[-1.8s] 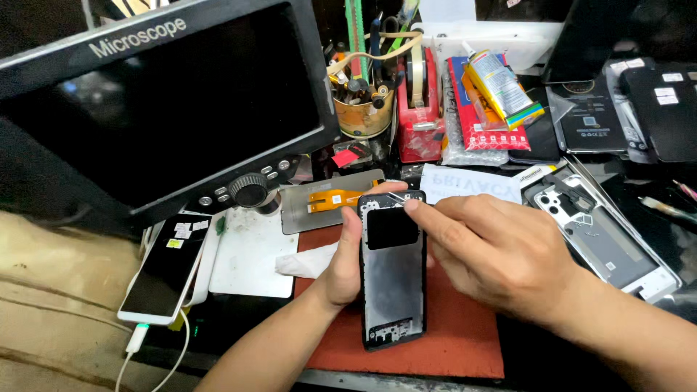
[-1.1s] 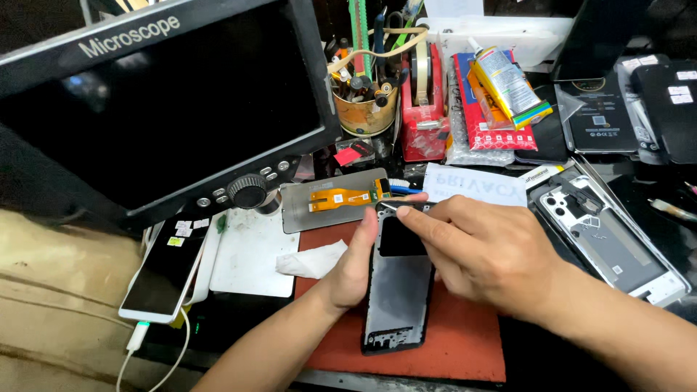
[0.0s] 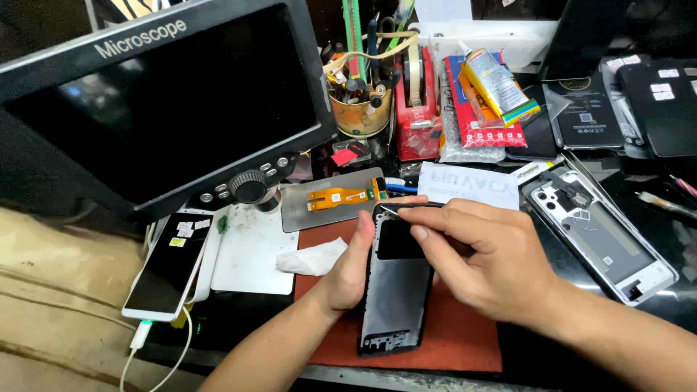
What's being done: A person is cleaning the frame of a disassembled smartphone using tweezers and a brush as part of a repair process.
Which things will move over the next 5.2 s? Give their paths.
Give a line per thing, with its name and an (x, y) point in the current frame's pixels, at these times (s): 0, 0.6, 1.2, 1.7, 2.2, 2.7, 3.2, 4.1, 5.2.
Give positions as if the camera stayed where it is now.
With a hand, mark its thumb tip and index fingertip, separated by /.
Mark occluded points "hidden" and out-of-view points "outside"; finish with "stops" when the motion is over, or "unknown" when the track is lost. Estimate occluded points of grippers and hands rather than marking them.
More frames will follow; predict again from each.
black and silver smartphone frame: (396, 280) (391, 284) (395, 281) (392, 282) (388, 281) (388, 280) (408, 260) (401, 243) (409, 241)
silver metal tweezers: (394, 213) (392, 209) (396, 225) (397, 210) (442, 220) (415, 196) (480, 187) (473, 259) (455, 249)
left hand: (362, 212)/(420, 203) (362, 208)/(425, 204) (369, 206)/(429, 207) (371, 204)/(430, 206) (374, 201)/(434, 213) (373, 202)/(435, 237) (355, 189)/(428, 189) (379, 219)/(371, 183) (390, 238)/(374, 180)
right hand: (420, 229)/(404, 213) (423, 229)/(400, 212) (423, 238)/(401, 221) (421, 236)/(406, 216) (439, 222)/(408, 209) (430, 215)/(409, 195) (449, 207)/(454, 228) (492, 284)/(480, 260) (479, 282)/(464, 255)

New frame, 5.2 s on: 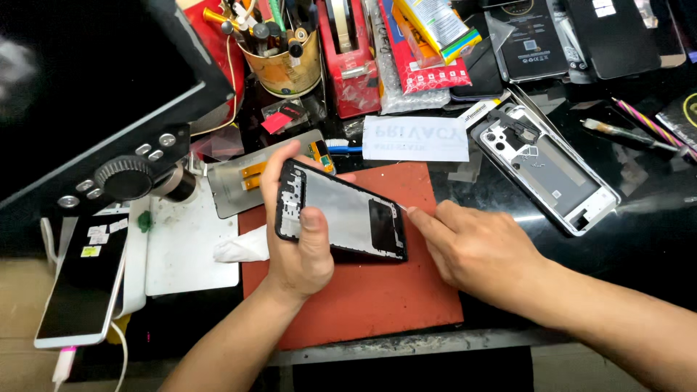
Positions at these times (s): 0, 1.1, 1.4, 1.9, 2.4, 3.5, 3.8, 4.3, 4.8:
silver metal tweezers: (405, 209) (384, 200) (376, 197) (350, 187) (339, 185) (354, 185) (354, 187) (389, 201) (401, 206)
left hand: (313, 216)/(298, 147) (299, 191)/(290, 139) (307, 198)/(292, 138) (309, 203)/(289, 143) (322, 215)/(295, 148) (330, 223)/(293, 147) (328, 224)/(292, 147) (331, 226)/(294, 144) (314, 214)/(288, 141)
right hand: (432, 239)/(415, 214) (420, 220)/(397, 205) (417, 212)/(390, 202) (399, 209)/(362, 194) (380, 211)/(352, 196) (386, 207)/(357, 187) (381, 211)/(360, 190) (426, 220)/(412, 211) (426, 220)/(420, 213)

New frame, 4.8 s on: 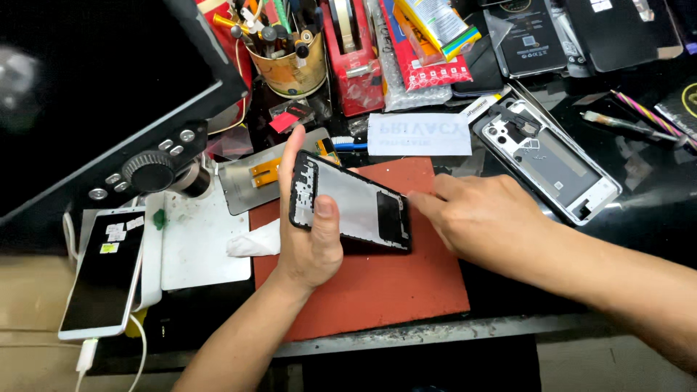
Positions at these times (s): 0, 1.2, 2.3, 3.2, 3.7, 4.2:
silver metal tweezers: (406, 196) (372, 182) (341, 174) (343, 171) (342, 169) (343, 175)
left hand: (325, 198)/(298, 133) (316, 201)/(295, 138) (355, 244)/(312, 164) (357, 245)/(313, 163) (354, 240)/(314, 161) (351, 242)/(309, 163)
right hand: (431, 209)/(424, 203) (415, 201)/(383, 186) (388, 192)/(355, 177) (377, 196)/(355, 174) (375, 195)/(356, 172) (383, 202)/(346, 176)

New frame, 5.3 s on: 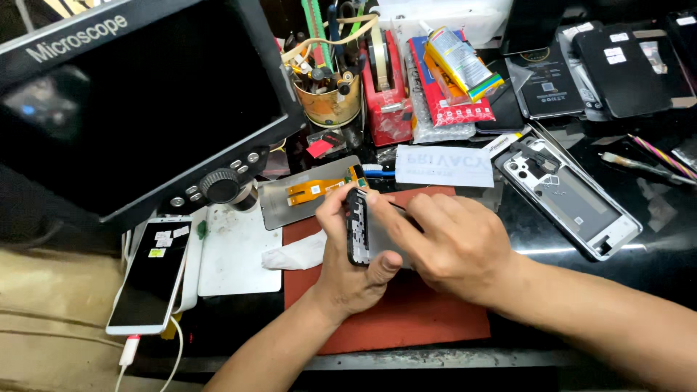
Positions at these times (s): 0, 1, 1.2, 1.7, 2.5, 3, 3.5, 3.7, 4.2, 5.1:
black and silver smartphone frame: (380, 232) (386, 229) (388, 229) (386, 232) (396, 233) (389, 230) (391, 226) stops
silver metal tweezers: (365, 194) (393, 204) (386, 201) (376, 198) (404, 207) (365, 187) (367, 185) (374, 184) stops
left hand: (399, 262)/(355, 189) (390, 253)/(351, 183) (393, 258)/(352, 185) (401, 273)/(356, 186) (405, 277)/(357, 186) (398, 268)/(356, 191) (397, 260)/(360, 183) (402, 256)/(365, 183) stops
right hand: (395, 231)/(375, 201) (427, 227)/(400, 208) (431, 216)/(395, 204) (430, 225)/(386, 206) (450, 218)/(412, 206) (407, 211)/(374, 193) (394, 209)/(374, 187) (401, 204)/(383, 184) (400, 205)/(382, 184) (408, 207)/(384, 184)

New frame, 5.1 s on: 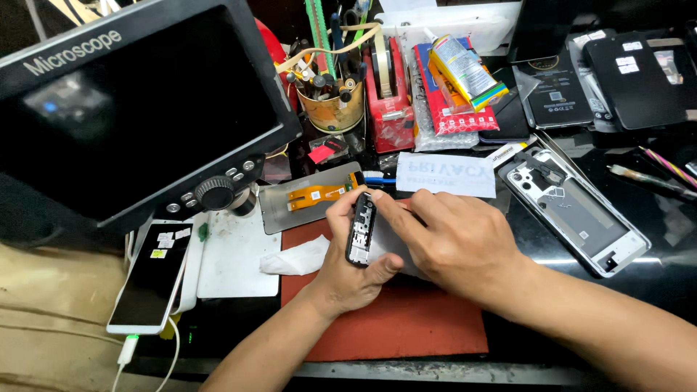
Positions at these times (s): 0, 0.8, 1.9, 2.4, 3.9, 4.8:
black and silver smartphone frame: (386, 237) (384, 238) (393, 246) (399, 265) (389, 299) (380, 299)
silver metal tweezers: (370, 195) (372, 196) (374, 196) (385, 196) (398, 227) (358, 222)
left hand: (397, 266)/(365, 194) (398, 265)/(364, 195) (392, 271)/(369, 194) (365, 266)/(377, 193) (328, 236)/(404, 216) (323, 243)/(403, 221)
right hand: (403, 219)/(379, 195) (393, 230)/(376, 198) (399, 222)/(383, 198) (408, 217)/(397, 196) (394, 231)/(366, 215) (393, 236)/(365, 225)

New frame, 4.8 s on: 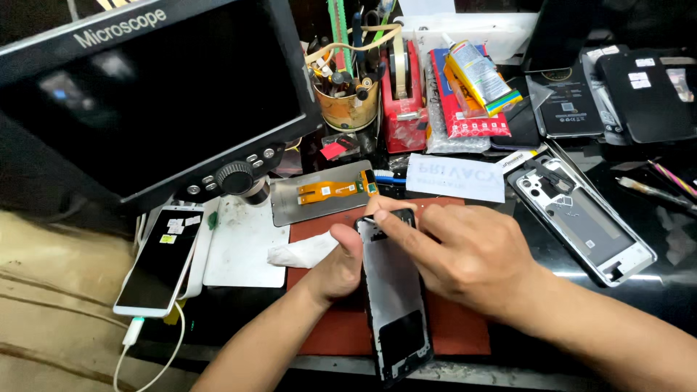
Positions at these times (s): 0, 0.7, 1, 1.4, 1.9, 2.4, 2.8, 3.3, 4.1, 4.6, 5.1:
black and silver smartphone frame: (393, 292) (374, 245) (375, 240) (384, 244) (382, 238) (360, 223) (355, 216) (357, 218) (376, 237) (381, 244) (383, 253)
silver metal tweezers: (372, 217) (435, 215) (452, 224) (452, 224) (452, 224) (452, 224) (452, 224) (452, 224) hidden hidden hidden
white paper slip marked PRIVACY: (455, 177) (455, 177) (455, 177) (455, 177) (455, 177) (455, 177) (456, 176) (456, 225) (446, 229) stops
blue toothbrush: (399, 181) (399, 181) (399, 181) (399, 181) (399, 181) (399, 181) (399, 181) (399, 181) (428, 188) (426, 186) (460, 190)
left hand: (341, 232)/(417, 218) (313, 193)/(387, 184) (315, 221)/(357, 173) (343, 219)/(375, 166) (347, 202)/(403, 200) (331, 206)/(394, 177) (302, 191)/(378, 159) (304, 183)/(381, 161) (330, 183)/(407, 200) (338, 188)/(414, 212) (338, 196)/(424, 225)
right hand: (410, 230)/(382, 217) (457, 224)/(443, 202) (523, 211)/(524, 195) (573, 192)/(568, 177) (527, 215)/(522, 194) (525, 215)/(521, 195) (472, 208)/(470, 192) (451, 214)/(454, 197) (453, 183)/(442, 169) (455, 180)/(436, 166) (478, 200)/(468, 186)

